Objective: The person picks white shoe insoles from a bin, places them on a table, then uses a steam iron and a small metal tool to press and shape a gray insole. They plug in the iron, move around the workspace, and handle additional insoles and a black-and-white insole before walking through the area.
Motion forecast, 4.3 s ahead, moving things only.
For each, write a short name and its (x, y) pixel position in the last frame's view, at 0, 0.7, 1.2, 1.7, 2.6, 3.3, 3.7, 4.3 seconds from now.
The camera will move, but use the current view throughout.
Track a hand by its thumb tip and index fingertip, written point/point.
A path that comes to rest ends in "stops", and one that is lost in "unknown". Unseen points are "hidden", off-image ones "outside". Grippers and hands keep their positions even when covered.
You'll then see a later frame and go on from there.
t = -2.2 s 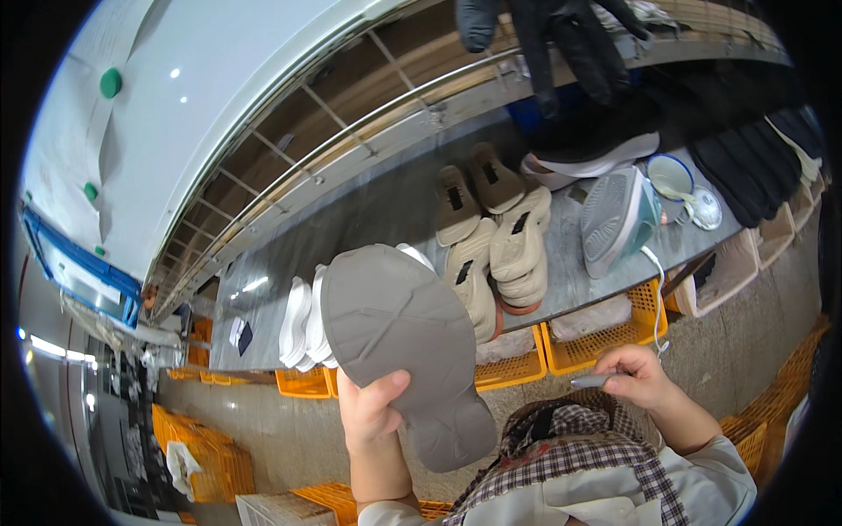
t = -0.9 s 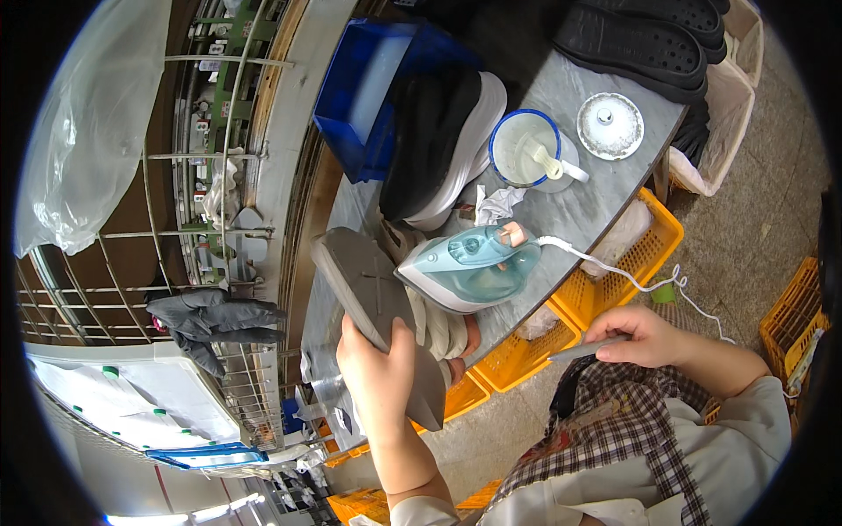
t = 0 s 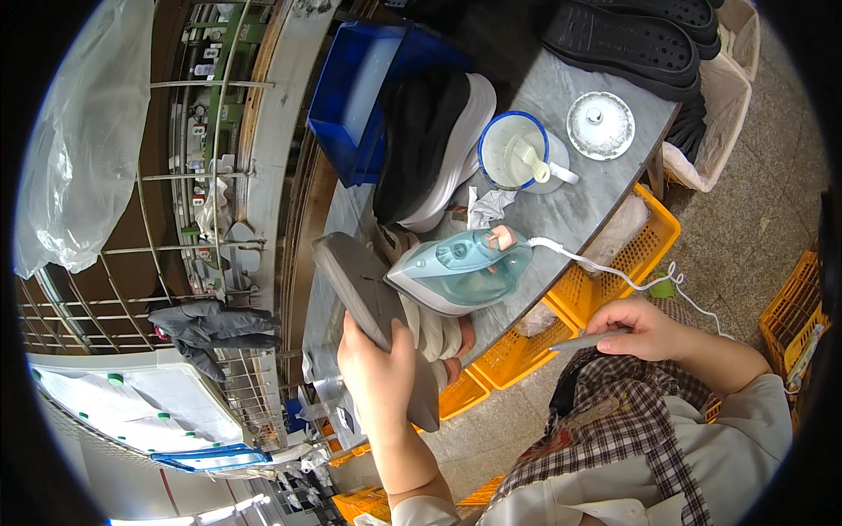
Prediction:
gray shoe insole: (376, 325) (368, 436) (370, 472) (373, 476) (376, 468) (370, 467) (375, 470) (374, 473)
silver pen-like metal tool: (588, 341) (478, 426) (366, 471) (366, 481) (387, 504) (459, 455) stops
left hand: (394, 322)/(368, 307) (369, 450)/(338, 396) (367, 490)/(353, 438) (370, 497)/(355, 447) (372, 489)/(359, 440) (366, 483)/(351, 457) (370, 488)/(358, 462) (371, 490)/(358, 466)
right hand: (599, 347)/(586, 338) (487, 401)/(483, 395) (354, 456)/(353, 446) (353, 473)/(357, 459) (396, 505)/(387, 493) (444, 449)/(460, 443) stops

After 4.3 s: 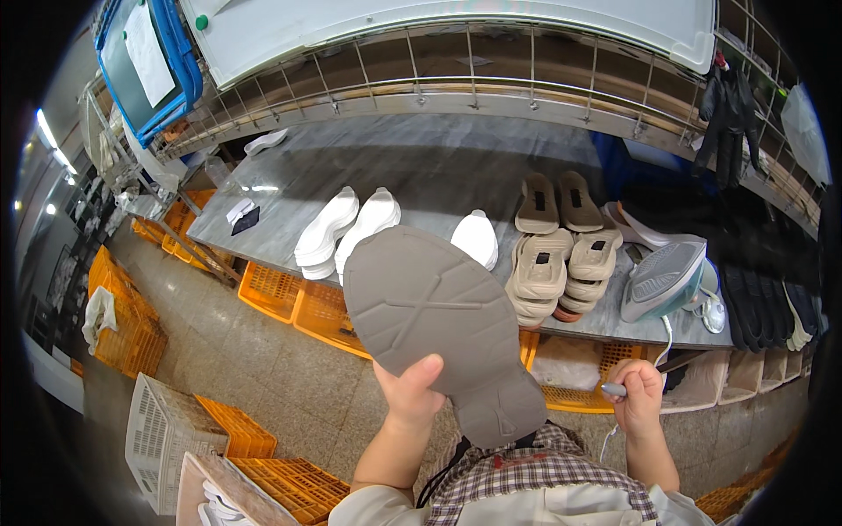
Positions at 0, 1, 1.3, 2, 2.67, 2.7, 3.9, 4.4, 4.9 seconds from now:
gray shoe insole: (439, 334) (385, 277) (422, 210) (445, 250) (445, 250) (445, 250) hidden hidden hidden
silver pen-like metal tool: (616, 391) (611, 392) (639, 386) (701, 216) hidden hidden hidden hidden hidden
left hand: (430, 357)/(408, 298) (389, 289)/(363, 252) (417, 230)/(411, 213) (486, 265)/(484, 230) (583, 393)/(592, 384) (584, 396)/(591, 388) outside outside outside
right hand: (633, 374)/(617, 384) (627, 373)/(613, 384) (651, 391)/(634, 396) (711, 230)/(711, 222) (728, 249)/(725, 254) (733, 269)/(730, 276) outside outside outside

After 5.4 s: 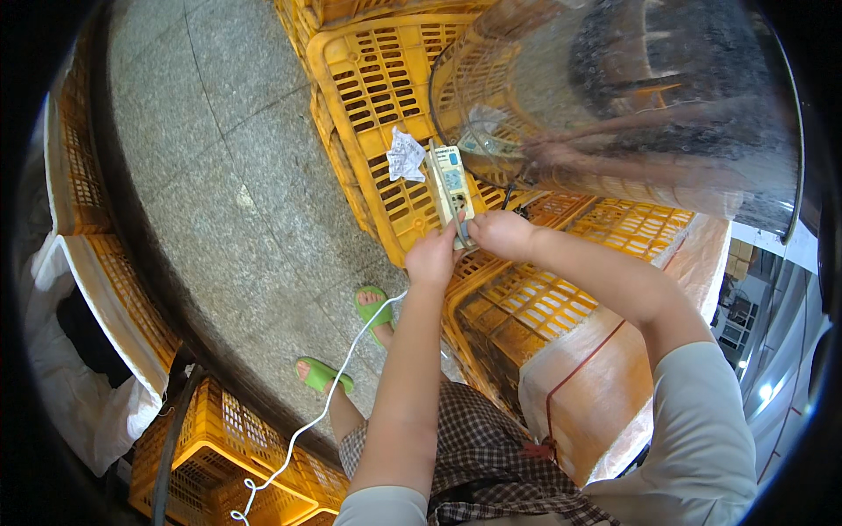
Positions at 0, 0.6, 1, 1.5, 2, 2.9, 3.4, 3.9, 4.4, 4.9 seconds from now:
gray iron plug with white cord: (463, 231) (466, 231) (506, 281) (372, 348) (408, 316) (421, 246) (403, 302) (386, 329) (384, 329) (378, 335)
black plug with cord: (521, 212) (521, 212) (521, 212) (521, 212) (514, 219) (493, 240) (488, 225) (481, 220) (473, 222) (464, 225)
left hand: (457, 253)/(459, 214) (457, 251)/(460, 213) (453, 284)/(436, 245) (401, 348)/(407, 349) (435, 316)/(433, 303) (454, 247)/(448, 245) (432, 306)/(429, 300) (409, 334)/(408, 330) (407, 336)/(406, 334) (403, 342)/(402, 339)
right hand: (486, 238)/(482, 234) (487, 239)/(483, 231) (520, 295)/(517, 281) (544, 227)/(545, 214) (525, 225)/(520, 212) (504, 254)/(512, 244) (510, 240)/(513, 222) (517, 225)/(507, 208) (515, 222)/(499, 204) (500, 229)/(491, 222)

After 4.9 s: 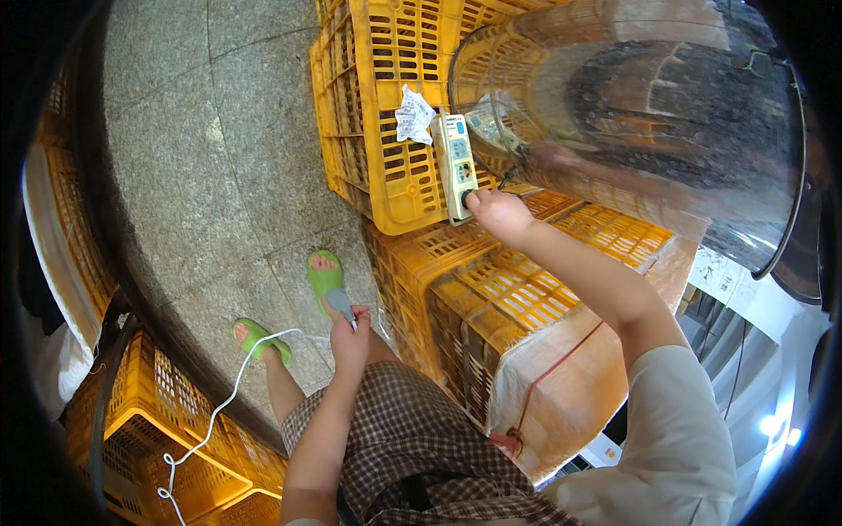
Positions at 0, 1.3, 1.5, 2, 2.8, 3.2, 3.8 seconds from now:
gray iron plug with white cord: (339, 304) (292, 342) (309, 329) (384, 210) (370, 234) (316, 317) (297, 341)
white power strip: (457, 167) (444, 200) (420, 227) (434, 230) (461, 176) (452, 184) (463, 175)
black plug with cord: (468, 200) (464, 232) (431, 258) (459, 262) hidden hidden hidden
left hand: (365, 315)/(364, 312) (318, 349)/(319, 346) (336, 334)/(333, 324) (435, 227)/(422, 199) (404, 250)/(392, 231) (347, 330)/(340, 312) (322, 349)/(315, 335)
right hand: (487, 214)/(480, 206) (449, 152)/(436, 157) (428, 182)/(416, 181) (435, 155)/(422, 154) (469, 140)/(459, 126) (451, 195)/(442, 166) (465, 206)/(451, 185)

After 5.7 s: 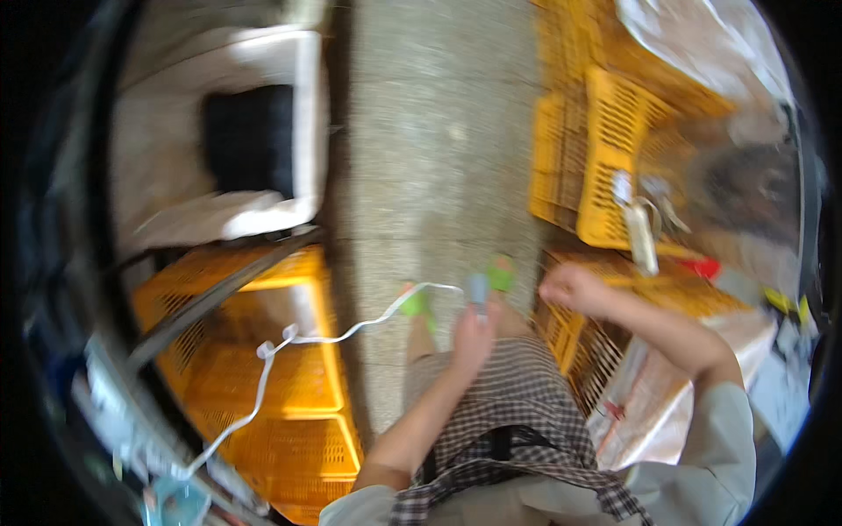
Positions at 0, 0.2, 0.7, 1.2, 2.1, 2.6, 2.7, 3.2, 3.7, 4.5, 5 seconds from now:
teal and white steam iron: (175, 504) (175, 504) (175, 504) (175, 504) (176, 474) outside outside outside outside outside outside
gray iron plug with white cord: (478, 291) (497, 320) (211, 503) (139, 481) (161, 503) (174, 516) outside outside outside outside outside
left hand: (477, 304)/(478, 306) (499, 345)/(494, 337) (297, 492)/(250, 476) (276, 483)/(287, 482) (338, 498)/(331, 492) (339, 524)/(337, 521) outside outside outside outside outside
right hand: (561, 268)/(563, 266) (499, 361)/(487, 346) (248, 525)/(237, 512) (160, 495)/(142, 479) (179, 465)/(154, 443) (208, 519)/(185, 512) outside outside outside outside outside

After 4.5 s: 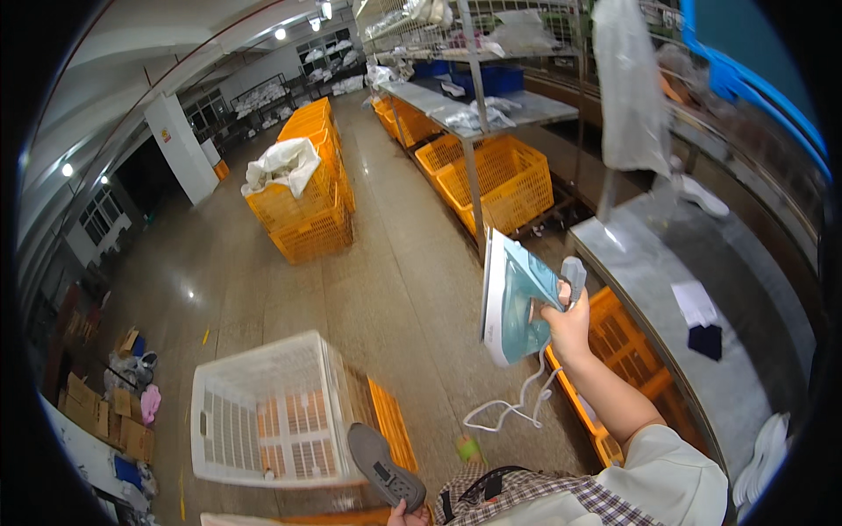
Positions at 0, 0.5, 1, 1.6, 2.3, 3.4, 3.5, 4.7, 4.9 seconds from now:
gray shoe insole: (384, 469) (368, 284) (364, 212) (359, 155) (368, 127) (385, 122) (385, 123) (351, 119) (350, 117)
teal and white steam iron: (518, 297) (419, 162) (388, 117) (407, 90) (429, 90) stops
gray iron plug with white cord: (572, 277) (452, 148) (409, 108) (424, 86) (444, 95) (486, 83) (489, 85) hidden hidden
left hand: (402, 501)/(421, 502) (349, 310)/(340, 308) (345, 230)/(334, 233) (346, 167)/(341, 167) (360, 135)/(359, 135) (386, 130)/(388, 130) (386, 131)/(388, 130) (341, 127)/(340, 129) (339, 124)/(339, 125)
right hand: (542, 311)/(553, 284) (437, 165)/(444, 152) (399, 119)/(405, 112) (416, 93)/(422, 89) (438, 97)/(443, 96) (487, 83)/(485, 85) (491, 81)/(489, 83) (367, 131)/(375, 128) (363, 122)/(366, 126)

